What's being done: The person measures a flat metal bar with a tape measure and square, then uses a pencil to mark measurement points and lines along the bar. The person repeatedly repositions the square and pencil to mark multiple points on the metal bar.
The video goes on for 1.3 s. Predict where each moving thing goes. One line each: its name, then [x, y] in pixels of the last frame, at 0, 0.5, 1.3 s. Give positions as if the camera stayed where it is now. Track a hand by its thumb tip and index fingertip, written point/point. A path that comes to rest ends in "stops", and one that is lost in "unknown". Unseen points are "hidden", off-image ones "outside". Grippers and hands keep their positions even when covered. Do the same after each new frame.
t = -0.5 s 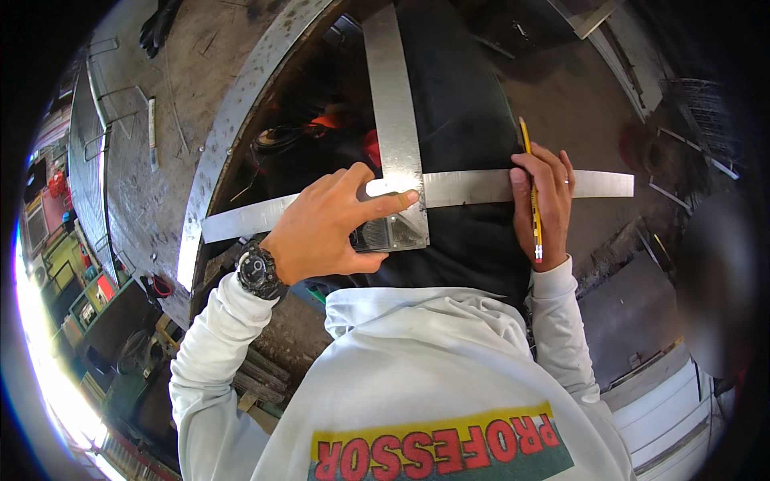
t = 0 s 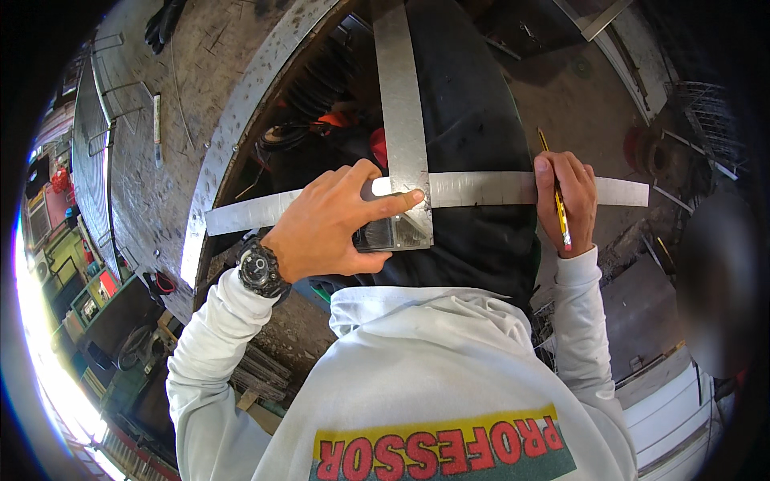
flat metal bar: [446, 189] [470, 193] [453, 196]
steel try square: [405, 138] [424, 142] [408, 145]
yellow pencil: [557, 195] [602, 196] [581, 189]
left hand: [376, 253]/[419, 199] [403, 253]/[443, 204] [394, 261]/[431, 208]
right hand: [538, 160]/[542, 165] [577, 152]/[589, 173] [550, 150]/[566, 173]

